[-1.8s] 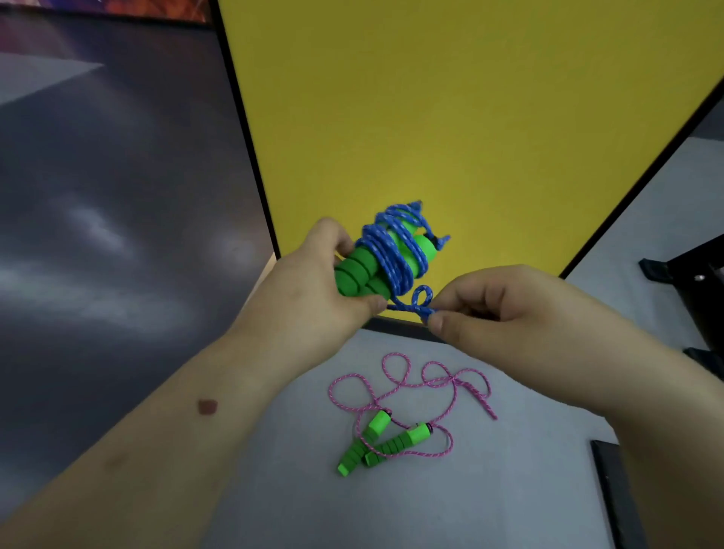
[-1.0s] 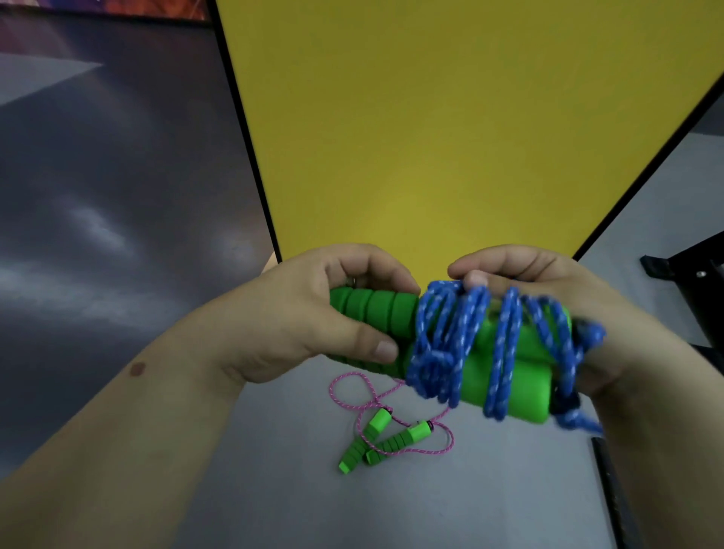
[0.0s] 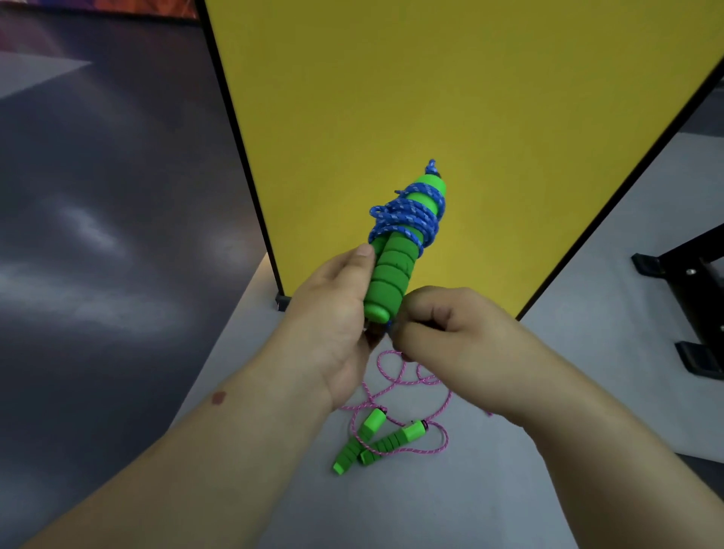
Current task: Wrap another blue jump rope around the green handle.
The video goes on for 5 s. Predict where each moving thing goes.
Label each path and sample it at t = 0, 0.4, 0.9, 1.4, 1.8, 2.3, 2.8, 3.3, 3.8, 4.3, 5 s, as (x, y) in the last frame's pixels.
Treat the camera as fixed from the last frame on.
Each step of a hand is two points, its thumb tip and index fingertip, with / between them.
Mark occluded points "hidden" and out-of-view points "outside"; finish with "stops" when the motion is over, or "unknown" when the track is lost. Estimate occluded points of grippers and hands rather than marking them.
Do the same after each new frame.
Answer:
blue jump rope with green handles: (405, 235) (380, 222) (354, 224) (358, 221) (380, 233) (397, 248) (412, 252) (429, 271) (441, 294) (403, 305) (402, 322)
left hand: (366, 247)/(385, 250) (372, 241)/(387, 245) (396, 246)/(389, 241) (410, 253)/(386, 243) (421, 281)/(395, 262) (431, 296)/(403, 257) (439, 291)/(412, 258) (439, 335)/(418, 279) (418, 335)/(403, 263) (393, 287)/(382, 251) (393, 321)/(406, 284)
right hand: (396, 328)/(398, 349) (388, 283)/(388, 312) (412, 304)/(414, 318) (418, 310)/(412, 317) (422, 323)/(426, 334) (429, 324)/(429, 331) (435, 314)/(441, 324) (485, 230)/(466, 241) (482, 251)/(474, 241) (456, 275)/(454, 248) (432, 290)/(431, 281)

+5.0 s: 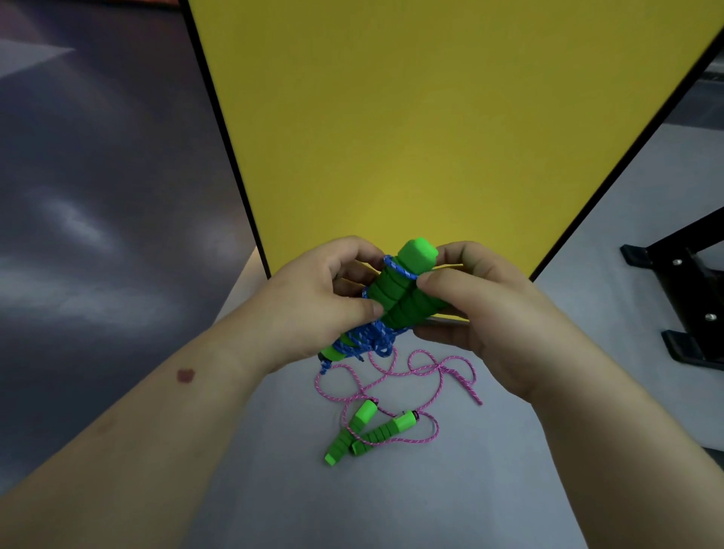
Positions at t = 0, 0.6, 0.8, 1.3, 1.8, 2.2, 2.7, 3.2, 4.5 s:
blue jump rope with green handles: (387, 311) (392, 304) (385, 286) (394, 311) (392, 341) (392, 350) (398, 339) (404, 337) (408, 323)
left hand: (379, 310)/(391, 274) (375, 294)/(402, 265) (359, 255)/(373, 227) (376, 268)/(378, 236) (400, 294)/(413, 268) (398, 304)/(407, 272) (408, 287)/(397, 250) (420, 288)/(398, 271) (384, 289)/(394, 256)
right hand: (417, 279)/(416, 270) (422, 273)/(404, 281) (459, 249)/(424, 262) (432, 262)/(428, 226) (417, 283)/(414, 282) (415, 277)/(412, 287) (433, 269)/(426, 268) (431, 251)/(427, 259) (438, 243)/(431, 253)

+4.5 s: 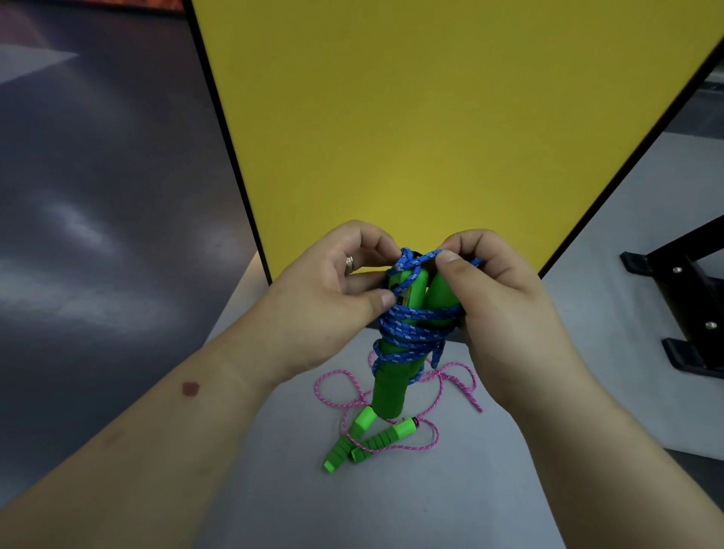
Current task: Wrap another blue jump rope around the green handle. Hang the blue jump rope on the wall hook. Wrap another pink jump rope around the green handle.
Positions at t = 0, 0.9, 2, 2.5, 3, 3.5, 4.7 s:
blue jump rope with green handles: (409, 331) (408, 293) outside outside outside outside hidden
pink jump rope with green handles: (376, 434) (376, 434) (376, 434) (376, 434) (376, 434) (376, 434) (361, 434)
left hand: (386, 297)/(396, 265) (393, 180)/(414, 173) unknown
right hand: (440, 252)/(433, 262) (432, 176)/(414, 175) unknown

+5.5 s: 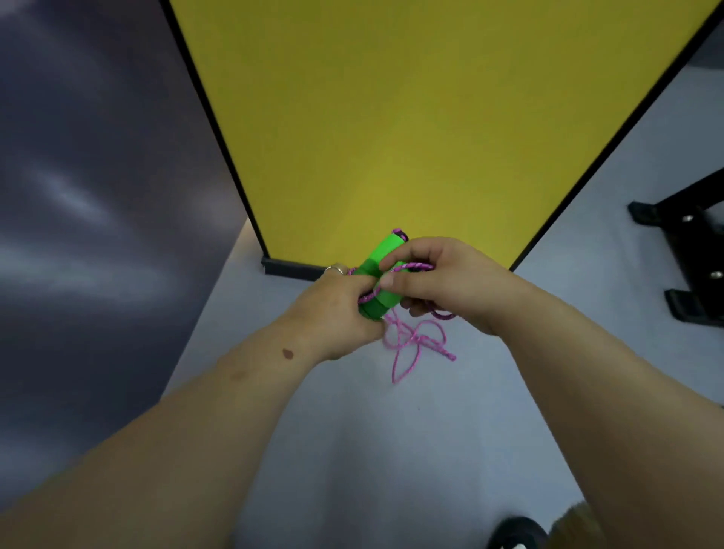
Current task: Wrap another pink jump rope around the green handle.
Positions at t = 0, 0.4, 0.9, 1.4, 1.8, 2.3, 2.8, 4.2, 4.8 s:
pink jump rope with green handles: (381, 277) (397, 359) (387, 288) (378, 361) (406, 356) (366, 258) (402, 369) (328, 221) (408, 320)
left hand: (387, 327)/(377, 313) (375, 368)/(387, 260) (388, 295)/(412, 289) (407, 365)/(446, 363) (418, 394)/(454, 378) (396, 296)/(412, 284) (337, 386)/(339, 373) (345, 272)/(323, 245) (373, 374)/(408, 321)
right hand: (382, 285)/(381, 275) (482, 241)/(464, 246) (442, 229)/(417, 249) (419, 256)/(398, 221) (424, 239)/(425, 261) (423, 247)/(421, 281) (410, 265)/(413, 291) (411, 244)/(400, 265) (423, 279)/(420, 277)

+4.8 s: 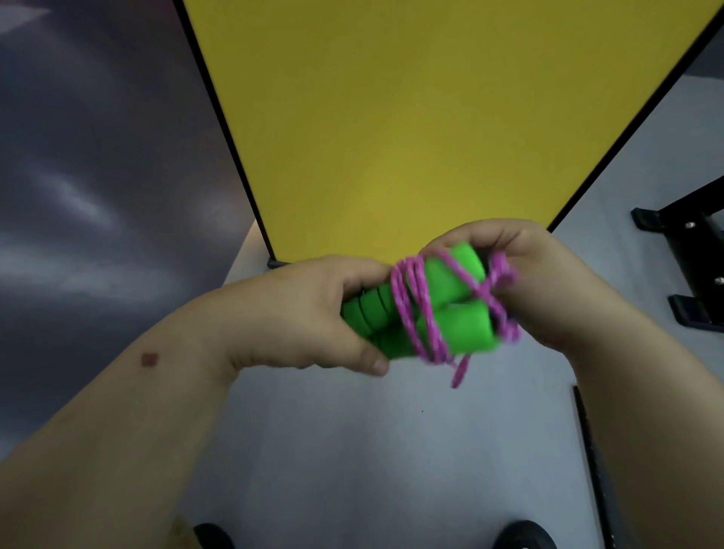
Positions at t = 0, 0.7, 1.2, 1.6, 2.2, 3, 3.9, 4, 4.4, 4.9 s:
pink jump rope with green handles: (421, 308) (398, 295) (410, 309) (363, 195) (337, 215) (375, 208) (420, 249) (412, 208) (385, 216) (401, 285)
left hand: (382, 368)/(416, 317) (368, 320)/(393, 274) (359, 366)/(410, 321) (361, 235)/(344, 199) (314, 251)/(316, 210) (351, 248)/(353, 215) (361, 282)/(383, 233) (373, 239)/(374, 203) (366, 240)/(360, 194) (376, 276)/(402, 224)
right hand: (430, 277)/(428, 275) (411, 263)/(409, 263) (432, 282)/(426, 255) (418, 298)/(404, 281) (421, 280)/(417, 299) (396, 259)/(394, 296) (426, 268)/(421, 278) (407, 270)/(394, 276) (393, 276)/(397, 300) (410, 259)/(403, 264)

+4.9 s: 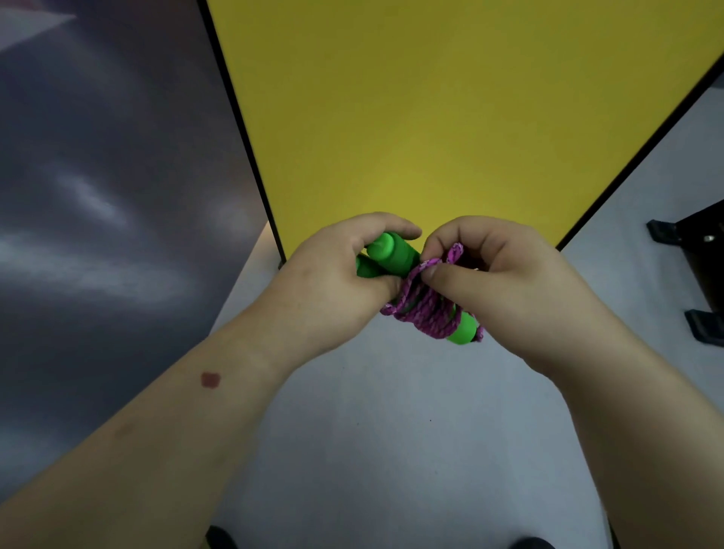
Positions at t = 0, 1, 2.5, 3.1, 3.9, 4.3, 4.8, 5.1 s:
pink jump rope with green handles: (421, 294) (423, 332) (385, 335) (387, 337) (380, 331) (405, 287) (377, 230) (371, 243)
left hand: (395, 284)/(423, 232) (398, 277)/(430, 254) (352, 229)/(357, 177) (355, 236)/(374, 197) (337, 230)/(360, 189) (384, 189)/(353, 155) (350, 174)/(401, 208) (344, 176)/(398, 230)
right hand: (431, 268)/(425, 273) (415, 260)/(415, 249) (417, 266)/(404, 252) (421, 275)/(398, 272) (398, 281)/(369, 262) (407, 255)/(401, 209) (391, 294)/(391, 219) (396, 296)/(389, 275)

